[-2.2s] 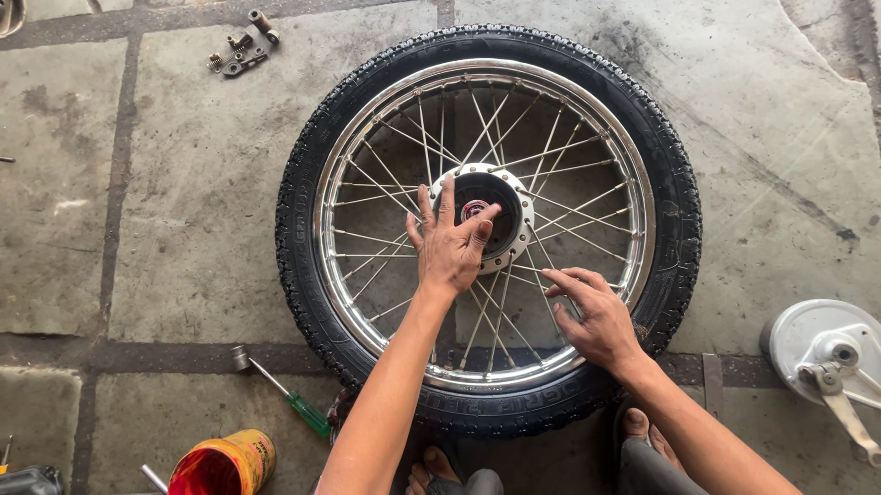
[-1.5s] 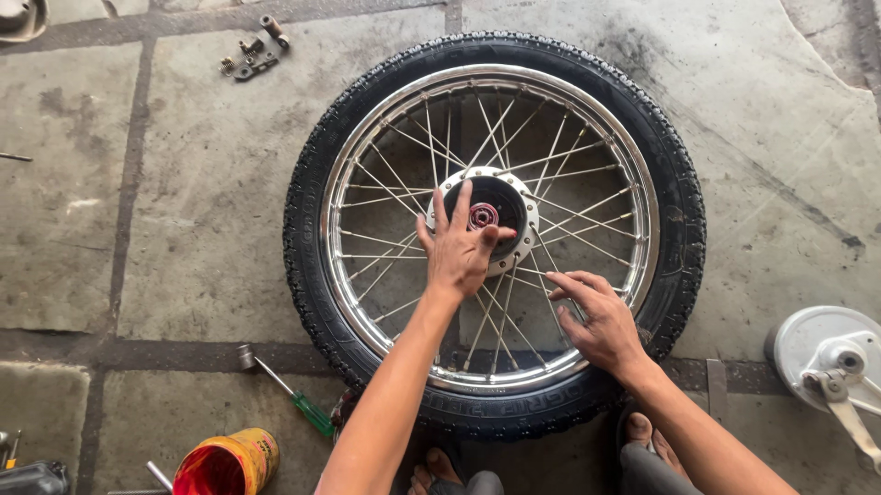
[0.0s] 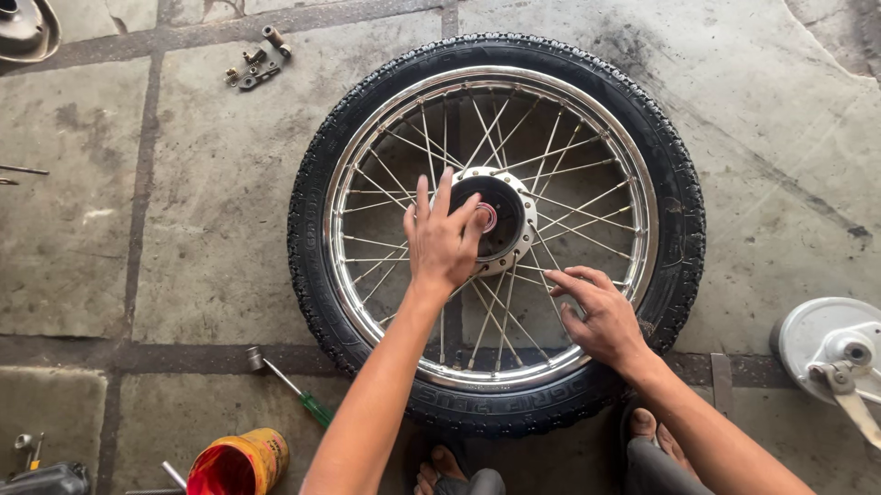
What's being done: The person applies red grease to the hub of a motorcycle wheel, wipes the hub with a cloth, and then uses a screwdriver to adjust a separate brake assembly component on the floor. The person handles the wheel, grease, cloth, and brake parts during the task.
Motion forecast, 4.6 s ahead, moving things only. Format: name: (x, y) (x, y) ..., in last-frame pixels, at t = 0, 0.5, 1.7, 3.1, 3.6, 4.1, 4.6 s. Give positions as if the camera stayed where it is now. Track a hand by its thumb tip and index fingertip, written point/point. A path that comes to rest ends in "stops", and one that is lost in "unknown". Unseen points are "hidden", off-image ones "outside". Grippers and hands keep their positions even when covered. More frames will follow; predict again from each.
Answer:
dirty grey cloth rag: (343, 408) (343, 408) (394, 313) (562, 293) (569, 321) (580, 311) (582, 313)
left hand: (487, 216)/(483, 204) (495, 238)/(472, 202) (386, 366)/(384, 335) (477, 315)/(503, 308) (549, 332)/(561, 325) (485, 200)/(472, 193) (482, 201)/(468, 193)
right hand: (564, 305)/(546, 270) (562, 306)/(545, 271) (541, 339)/(538, 261) (573, 313)/(585, 284) (570, 302)/(561, 294) (595, 293)/(576, 282) (600, 296)/(581, 286)

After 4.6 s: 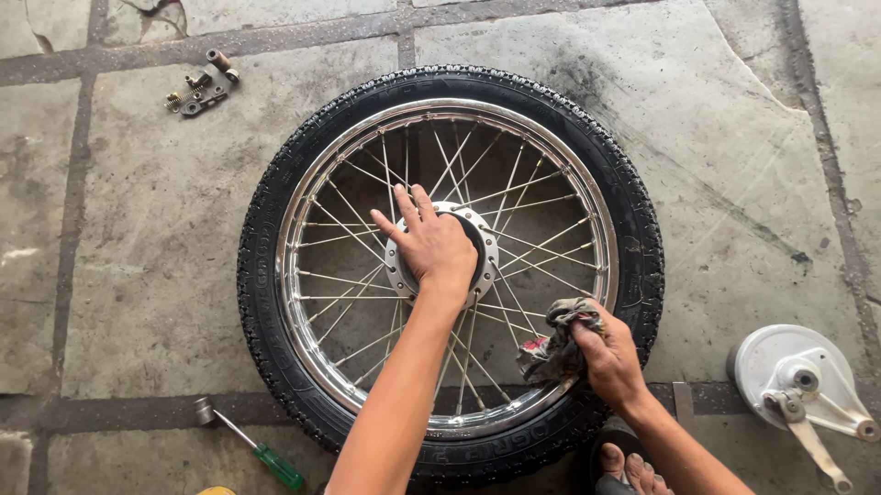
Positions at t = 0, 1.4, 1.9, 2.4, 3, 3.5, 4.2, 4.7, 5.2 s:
dirty grey cloth rag: (560, 341) (518, 305) (525, 313) (519, 325) (523, 337) (518, 372) (554, 339) (577, 318) (565, 309)
small bearing seal ring: hidden hidden hidden hidden (507, 302) (502, 337) (498, 354) (500, 350) (496, 306)
left hand: (454, 233)/(440, 225) (499, 322)/(495, 315) (508, 321)/(493, 295) (503, 319)/(499, 291) (502, 320)/(507, 293) (492, 344)/(507, 322) (488, 343)/(505, 336) (494, 346)/(503, 348) (482, 302)/(486, 299)
right hand: (576, 323)/(557, 313) (515, 314)/(513, 294) (526, 302)/(522, 275) (513, 304)/(500, 295) (521, 329)/(505, 316) (518, 364)/(502, 350) (526, 385)/(503, 369) (521, 376)/(506, 363) (561, 275)/(543, 278)

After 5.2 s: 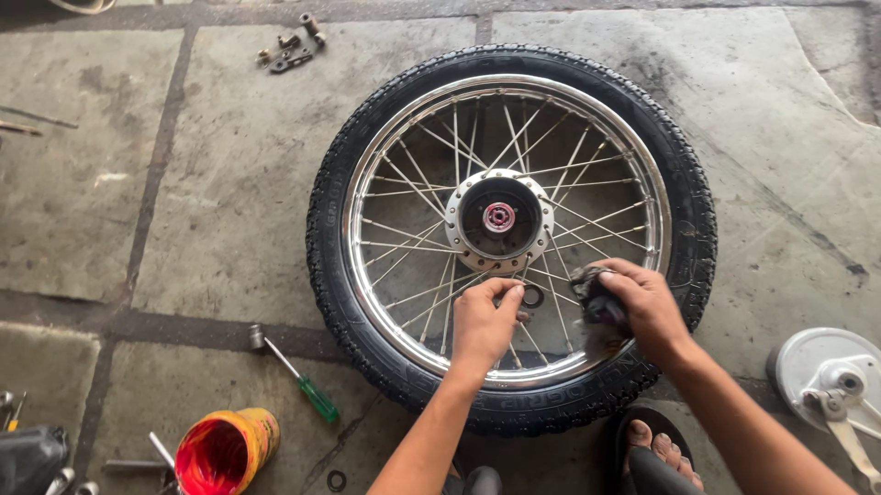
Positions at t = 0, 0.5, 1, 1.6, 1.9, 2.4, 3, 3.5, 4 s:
dirty grey cloth rag: (600, 309) (558, 298) (552, 314) (553, 325) (562, 327) (579, 330) (556, 316) (550, 327) (548, 330)
small bearing seal ring: (531, 296) (541, 294) (533, 300) (536, 298) (533, 299) (548, 300) (541, 306) (539, 309) (536, 317)
left hand: (518, 288)/(522, 287) (538, 304)/(541, 299) (531, 301)/(533, 294) (536, 307)/(523, 263) (532, 309)/(523, 264) (539, 305)/(522, 266) (535, 317)/(535, 281) (534, 318)/(531, 291) (527, 318)/(520, 303)
right hand: (602, 275)/(582, 276) (548, 305)/(548, 283) (551, 297)/(551, 296) (544, 313)/(543, 294) (546, 315)/(542, 296) (579, 307)/(573, 286) (555, 304)/(550, 286) (550, 310)/(546, 298) (546, 318)/(541, 303)

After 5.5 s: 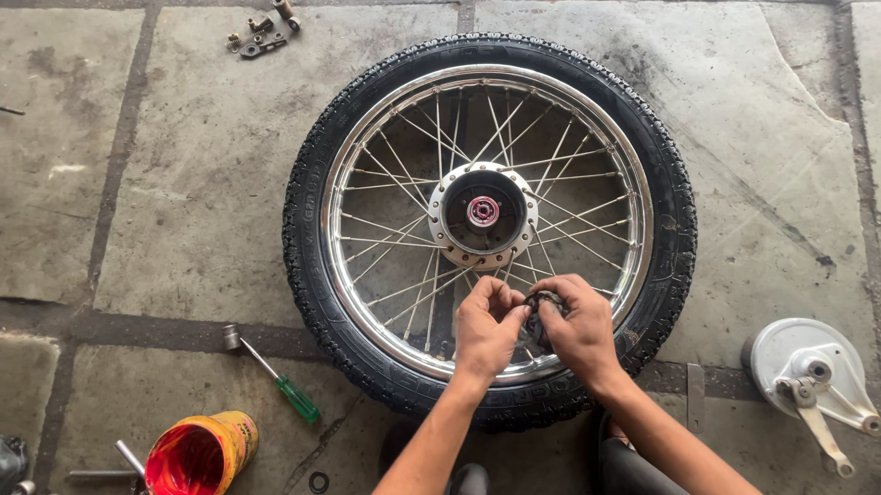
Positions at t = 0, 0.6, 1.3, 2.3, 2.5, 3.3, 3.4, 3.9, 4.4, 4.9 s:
dirty grey cloth rag: (542, 316) (536, 345) (542, 346) (540, 347) (540, 348) (536, 348) (534, 349) (525, 341) (474, 326) (482, 322)
small bearing seal ring: (530, 304) (481, 205) (485, 206) (490, 208) (491, 210) (484, 210) stops
flat metal strip: (695, 397) (695, 397) (695, 397) (695, 397) (695, 397) (695, 397) (695, 397) (698, 387) (699, 380) (681, 297)
left hand: (527, 307)/(512, 304) (470, 210)/(470, 198) (476, 211)/(481, 206) (484, 211)/(477, 211) (475, 206)/(477, 207) (483, 208)/(488, 209) (488, 206)/(491, 208) (508, 317)/(518, 298) (462, 293)/(460, 301) (485, 305)/(465, 304)
right hand: (543, 301)/(538, 288) (541, 338)/(537, 318) (542, 339)/(539, 321) (539, 341)/(537, 323) (539, 343)/(535, 324) (535, 347)/(534, 325) (538, 344)/(534, 327) (646, 332)/(638, 298) (686, 389)/(719, 382) (667, 306)/(680, 303)

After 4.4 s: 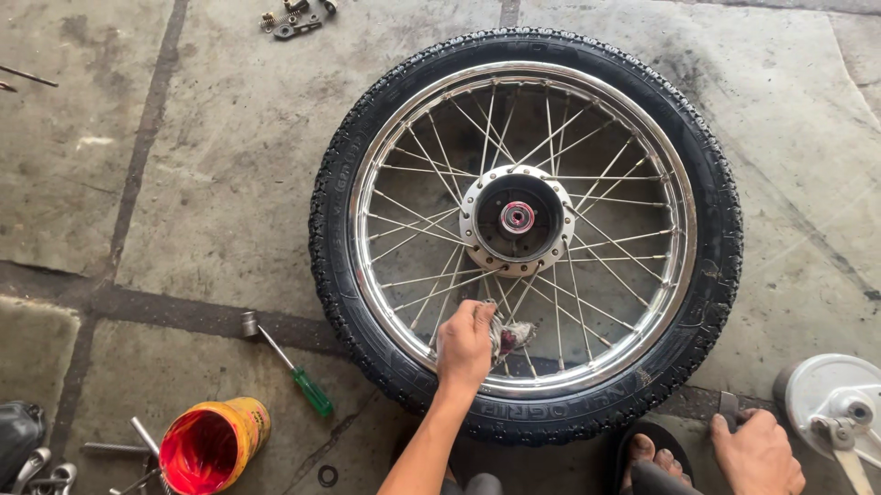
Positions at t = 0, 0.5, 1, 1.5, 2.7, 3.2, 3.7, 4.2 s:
dirty grey cloth rag: (501, 337) (510, 333) (508, 324) (513, 329) (521, 331) (512, 332) (530, 329) (596, 365)
flat metal strip: (728, 410) (726, 328) (533, 221) (523, 221) (528, 218) (535, 225) (555, 352) hidden
left hand: (492, 302)/(488, 309) (515, 317)/(494, 312) (530, 335)/(495, 305) (532, 335)/(496, 309) (541, 335)/(505, 307) (525, 325)/(495, 298) (521, 312)/(533, 304) (577, 345)/(590, 324)
right hand: (714, 418)/(750, 415) (711, 337)/(725, 335) (536, 231)/(541, 216) (528, 231)/(529, 206) (530, 228)/(532, 206) (539, 238)/(535, 217) (546, 364)/(540, 340) (603, 383)/(595, 366)

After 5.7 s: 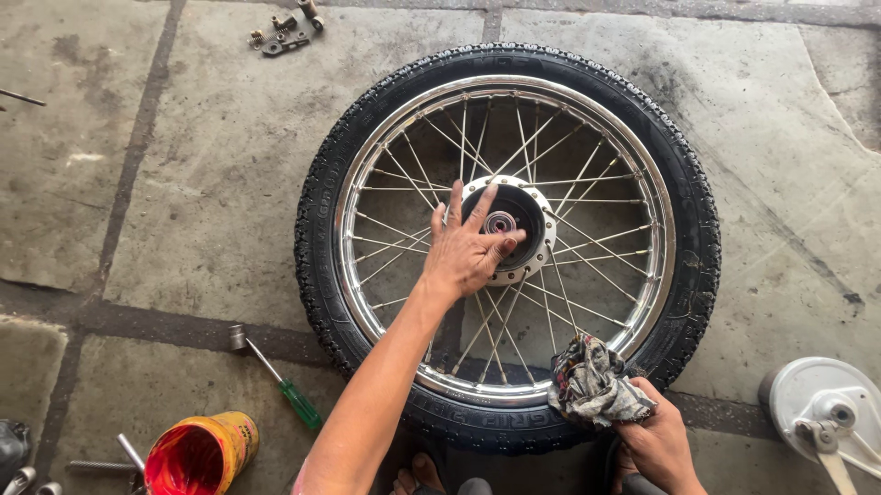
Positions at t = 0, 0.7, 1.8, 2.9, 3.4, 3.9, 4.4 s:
dirty grey cloth rag: (595, 384) (596, 382) (605, 358) (578, 378) (567, 381) (567, 379) (571, 375)
left hand: (516, 247)/(520, 237) (514, 258)/(512, 231) (575, 340)/(555, 280) (542, 306)/(512, 273) (518, 263)/(507, 237) (529, 246)/(528, 222) (520, 249)/(507, 212)
right hand: (610, 412)/(609, 399) (608, 410)/(609, 398) (607, 385)/(606, 362) (594, 398)/(593, 363) (589, 404)/(590, 367) (586, 404)/(586, 369) (589, 398)/(589, 362)

